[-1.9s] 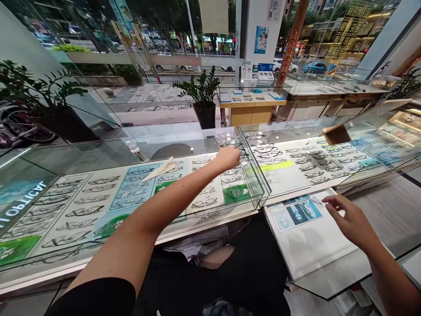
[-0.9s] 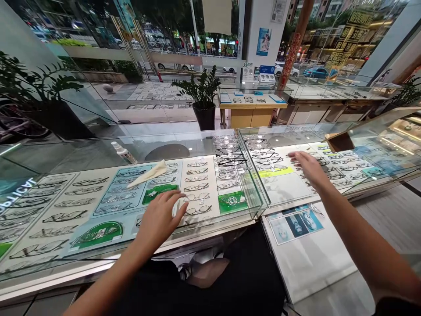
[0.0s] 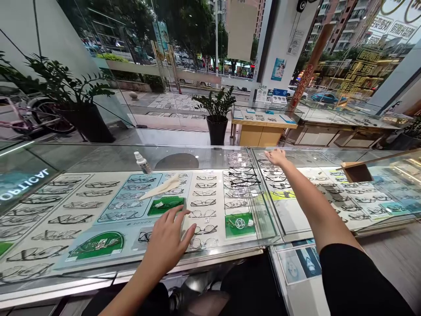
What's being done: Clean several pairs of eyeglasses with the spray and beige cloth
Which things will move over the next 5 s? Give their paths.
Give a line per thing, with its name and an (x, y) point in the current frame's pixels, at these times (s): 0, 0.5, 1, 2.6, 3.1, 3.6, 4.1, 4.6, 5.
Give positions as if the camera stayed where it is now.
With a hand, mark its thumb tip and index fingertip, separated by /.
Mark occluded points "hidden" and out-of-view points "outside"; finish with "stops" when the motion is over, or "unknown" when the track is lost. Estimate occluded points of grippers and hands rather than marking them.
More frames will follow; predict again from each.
thin metal-framed eyeglasses: (268, 156) (319, 206) (322, 257) (292, 178) hidden hidden hidden hidden hidden
thin dark-rimmed eyeglasses: hidden hidden (269, 162) (269, 162) (269, 162) (269, 162) (269, 162) (268, 158) (319, 192)
left hand: (194, 224)/(190, 213) (197, 226)/(192, 210) (207, 229)/(203, 201) unknown
right hand: (265, 151)/(266, 156) (331, 217)/(310, 205) (317, 265)/(319, 249) (286, 179)/(284, 177) (292, 212)/(293, 207) unknown

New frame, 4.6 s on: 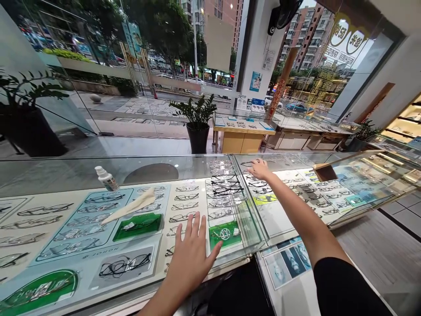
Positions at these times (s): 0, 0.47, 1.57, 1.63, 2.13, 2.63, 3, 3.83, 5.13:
thin dark-rimmed eyeglasses: (250, 165) (296, 195) (282, 196) (281, 194) (277, 187) (278, 186) (283, 185) hidden hidden
thin wire-framed eyeglasses: (255, 176) (255, 176) (255, 176) (255, 176) (255, 176) (255, 176) (255, 176) (255, 176) (335, 251)
left hand: (220, 241)/(205, 218) (219, 242)/(205, 218) (211, 248)/(202, 219) (211, 248)/(203, 219) (211, 249)/(208, 217) (211, 249)/(208, 217) (213, 247)/(205, 218) (220, 240)/(206, 218) (220, 241)/(207, 218)
right hand: (246, 167)/(248, 167) (294, 219)/(288, 187) (274, 202)/(276, 192) (273, 201)/(275, 192) (272, 195)/(272, 190) (272, 194)/(270, 188) (276, 200)/(275, 199) (280, 191)/(280, 195) (355, 273)/(332, 237)

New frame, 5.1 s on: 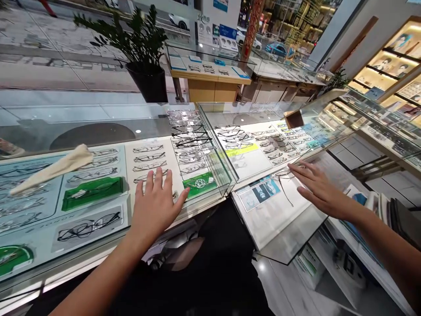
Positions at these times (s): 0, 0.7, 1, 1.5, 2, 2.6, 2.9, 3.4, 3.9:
thin wire-framed eyeglasses: (287, 178) (276, 162) (267, 150) (254, 142) (254, 143) (251, 140) (251, 140) (249, 143) (248, 141)
left hand: (186, 189)/(169, 171) (185, 189)/(168, 172) (185, 190)/(168, 172) (184, 190)/(168, 173) (182, 193)/(168, 173) stops
right hand: (298, 189)/(287, 169) (267, 165)/(278, 158) (255, 155)/(265, 150) (246, 152)/(250, 147) (248, 152)/(247, 147) (248, 148)/(245, 143) (249, 146)/(248, 144) (242, 145)/(247, 144) (241, 146)/(247, 144)

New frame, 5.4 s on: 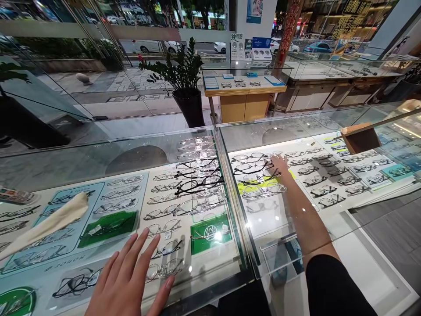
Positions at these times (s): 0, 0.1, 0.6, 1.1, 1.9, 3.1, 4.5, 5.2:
thin wire-framed eyeglasses: (275, 160) (275, 159) (282, 165) (280, 165) (279, 164) hidden hidden hidden
slim dark-framed eyeglasses: (250, 160) (250, 160) (250, 160) (250, 160) (250, 160) (250, 160) (270, 165) (312, 244)
left hand: (167, 277)/(163, 236) (167, 278)/(163, 236) (168, 278)/(163, 236) (168, 278)/(163, 236) (168, 277)/(163, 236) (175, 270)/(166, 232) (179, 272)/(168, 233) (173, 278)/(166, 233)
right hand: (266, 159)/(270, 157) (265, 159)/(270, 157) (275, 165)/(279, 163) (271, 166)/(275, 166) (276, 163)/(279, 163) (300, 264)/(307, 264) (265, 206)/(270, 162) (309, 251)/(318, 229)

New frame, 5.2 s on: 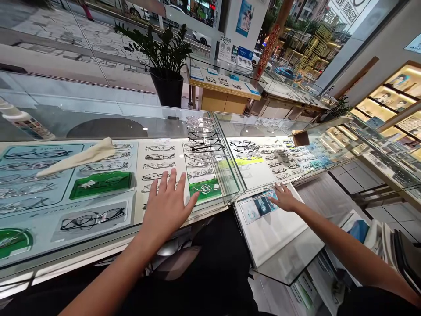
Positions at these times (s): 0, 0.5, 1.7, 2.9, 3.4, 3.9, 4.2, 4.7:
slim dark-framed eyeglasses: (270, 195) (262, 163) (266, 158) hidden hidden hidden hidden hidden
black oval-framed eyeglasses: (245, 147) (245, 147) (245, 147) (239, 142) (243, 127) (275, 206) (272, 194) (263, 168)
right hand: (268, 197)/(273, 189) (258, 168)/(260, 162) (263, 184)/(266, 186) (236, 145)/(238, 146) (241, 139)/(245, 129) (288, 225)/(279, 211) (272, 199)/(272, 189) (264, 177)/(261, 169)

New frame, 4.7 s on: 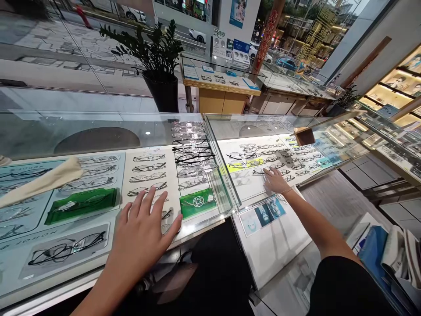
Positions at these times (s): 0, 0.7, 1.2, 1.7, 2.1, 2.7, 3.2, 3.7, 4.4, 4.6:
light thin-rimmed eyeglasses: (244, 162) (244, 162) (244, 162) (244, 162) (242, 158) (278, 214) (267, 188) (263, 177) stops
right hand: (265, 183)/(262, 173) (265, 179)/(261, 171) (269, 200)/(272, 203) (247, 173)/(246, 163) (235, 165)/(241, 159) (290, 241)/(275, 211) (268, 197)/(267, 186) (265, 186)/(264, 177) (269, 236)/(278, 238) (253, 215)/(254, 215)

